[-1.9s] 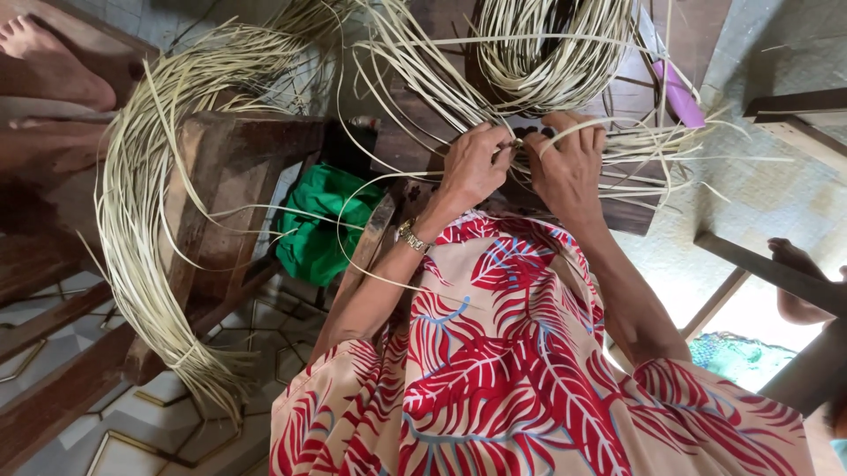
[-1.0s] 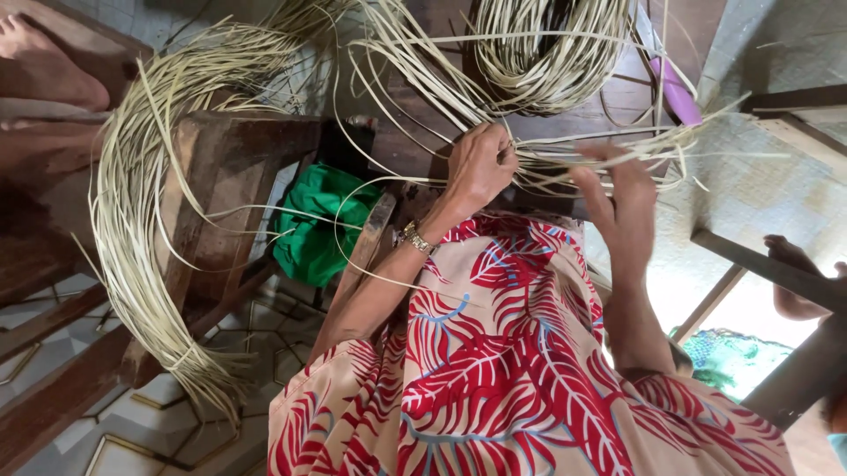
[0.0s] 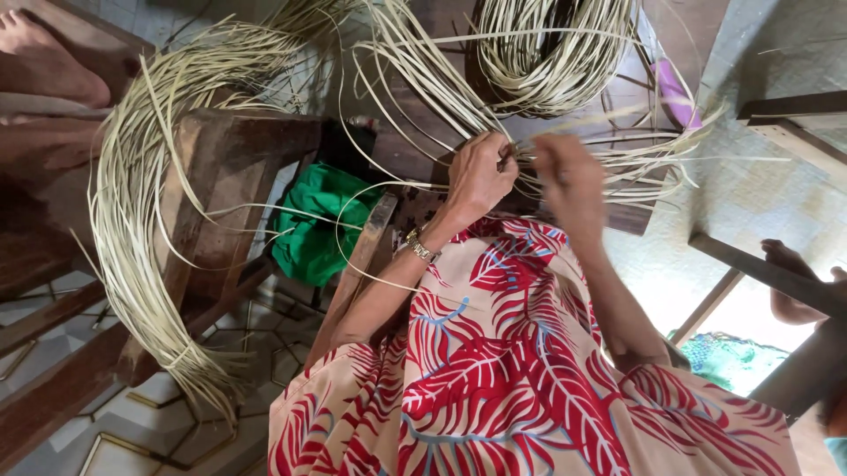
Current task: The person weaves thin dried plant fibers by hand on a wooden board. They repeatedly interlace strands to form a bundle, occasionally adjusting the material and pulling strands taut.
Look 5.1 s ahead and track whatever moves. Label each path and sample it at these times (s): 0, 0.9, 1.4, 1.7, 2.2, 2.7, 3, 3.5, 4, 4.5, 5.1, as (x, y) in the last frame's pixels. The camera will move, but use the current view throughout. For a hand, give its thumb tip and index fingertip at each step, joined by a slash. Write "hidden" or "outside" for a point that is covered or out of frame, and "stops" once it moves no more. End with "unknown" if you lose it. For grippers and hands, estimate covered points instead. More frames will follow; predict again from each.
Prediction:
tied bundle of dried fiber strips: (516, 153) (519, 156) (514, 159) (508, 162) (502, 157) (510, 158) (508, 156) (508, 161) (508, 160) (514, 169) (516, 173)
left hand: (509, 160)/(504, 160) (514, 161)/(510, 161) (512, 163)/(512, 156) (504, 160)/(514, 152) (377, 122)/(354, 76) (506, 161)/(499, 162) (502, 165)/(496, 159) (502, 166)/(501, 166) (508, 164)/(501, 168) (507, 163)/(507, 167) (511, 172)/(504, 174)
right hand: (543, 152)/(536, 138) (539, 176)/(547, 171) (528, 183)/(541, 149) (518, 178)/(528, 152) (515, 177)/(520, 151) (526, 170)/(528, 149) (522, 164)/(516, 151) (510, 156)/(511, 152) (512, 145)/(509, 145) (521, 185)/(519, 183) (522, 188)/(525, 180)

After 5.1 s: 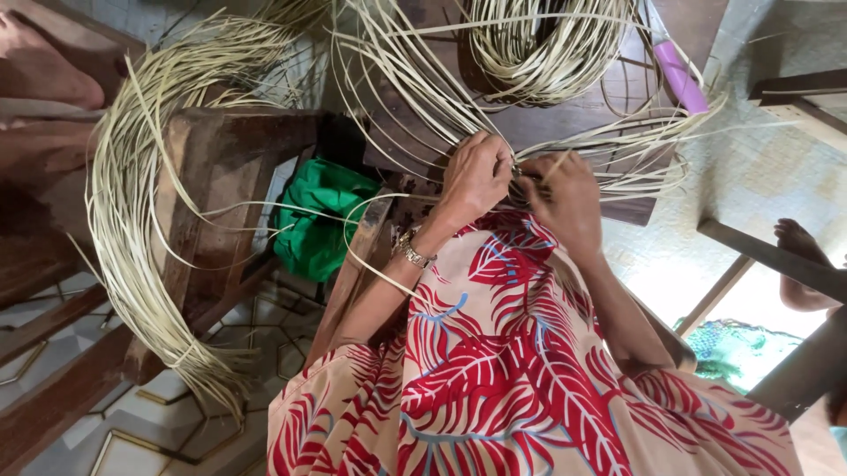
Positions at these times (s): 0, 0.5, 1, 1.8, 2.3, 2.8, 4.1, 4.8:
left hand: (508, 163)/(502, 166) (504, 164)/(502, 169) (510, 172)/(506, 162) (514, 162)/(513, 163) (515, 161)/(509, 166) (518, 164)/(510, 166) (521, 157)/(493, 156) (522, 156)/(494, 140)
right hand: (520, 180)/(523, 172) (522, 179)/(521, 177) (520, 147)/(525, 149) (528, 173)/(530, 173) (629, 142)/(647, 136) (541, 215)/(540, 205) (615, 169)/(624, 171) (693, 43)/(676, 44)

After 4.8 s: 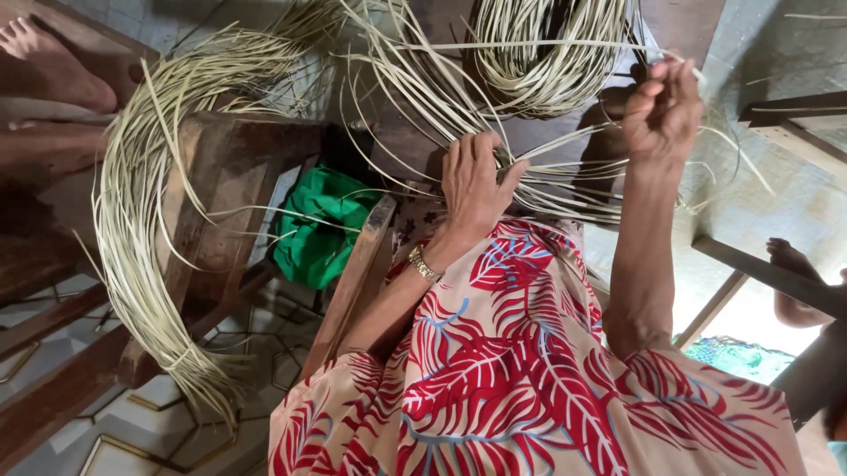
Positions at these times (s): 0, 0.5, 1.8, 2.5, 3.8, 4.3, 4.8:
single long dried fiber strip: (529, 44) (558, 122) (515, 172) (461, 164) (422, 160) (505, 141) (529, 151)
left hand: (526, 163)/(499, 146) (545, 112)/(563, 103) (514, 185)/(516, 197) (448, 158)/(460, 164) (409, 155)/(422, 167) (503, 153)/(506, 150) (530, 163)/(531, 155)
right hand: (689, 58)/(673, 59) (638, 120)/(621, 129) (746, 70)/(745, 72) (691, 66)/(688, 58) (670, 39)/(668, 35) (661, 49)/(743, 33) (533, 171)/(535, 167)

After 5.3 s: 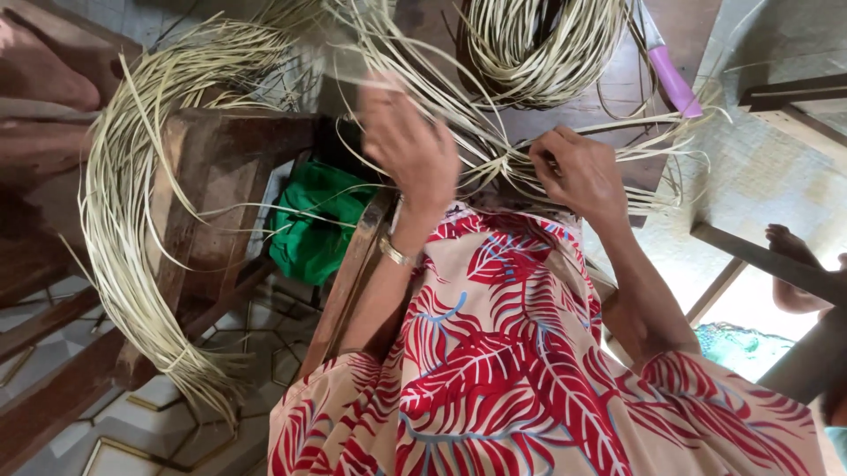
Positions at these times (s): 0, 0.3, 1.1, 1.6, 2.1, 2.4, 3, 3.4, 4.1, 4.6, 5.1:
tied bundle of dried fiber strips: (507, 160) (506, 156) (507, 159) (506, 161) (507, 164) (509, 164) (507, 163) (501, 154) (511, 162) (514, 168) (503, 134)
single long dried fiber strip: (496, 119) (497, 126) (499, 131) (519, 137) (524, 156) (535, 153) (519, 154) (534, 131) (527, 152) (524, 165) (592, 131)
left hand: (435, 113)/(395, 78) (497, 143)/(490, 126) (501, 167)/(496, 157) (495, 175)/(497, 164) (501, 166)/(501, 166) (500, 164)/(497, 167) (509, 169)/(507, 170) (503, 170)/(507, 155) (510, 169)/(511, 161) (506, 165)/(506, 165) (507, 127)/(506, 133)
right hand: (534, 157)/(538, 153) (523, 154)/(528, 147) (509, 157)/(508, 134) (506, 158)/(512, 155) (509, 182)/(511, 180) (522, 178)/(530, 178) (509, 160)/(506, 166) (511, 153)/(518, 150) (520, 160)/(535, 163) (521, 178)/(529, 175) (761, 110)/(813, 100)

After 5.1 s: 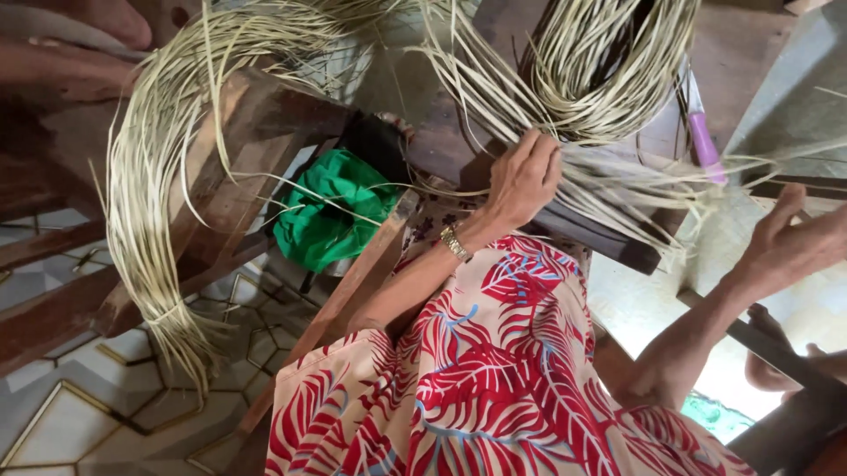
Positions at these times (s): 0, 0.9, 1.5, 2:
single long dried fiber strip: (635, 172) (585, 169) (584, 173) (608, 215)
left hand: (556, 152)/(553, 157) (549, 174)/(552, 167) (547, 175)/(551, 166) (567, 178)/(555, 169)
right hand: (795, 183)/(841, 183) (558, 171)/(557, 158) (552, 175)/(562, 172) (642, 242)/(626, 238)

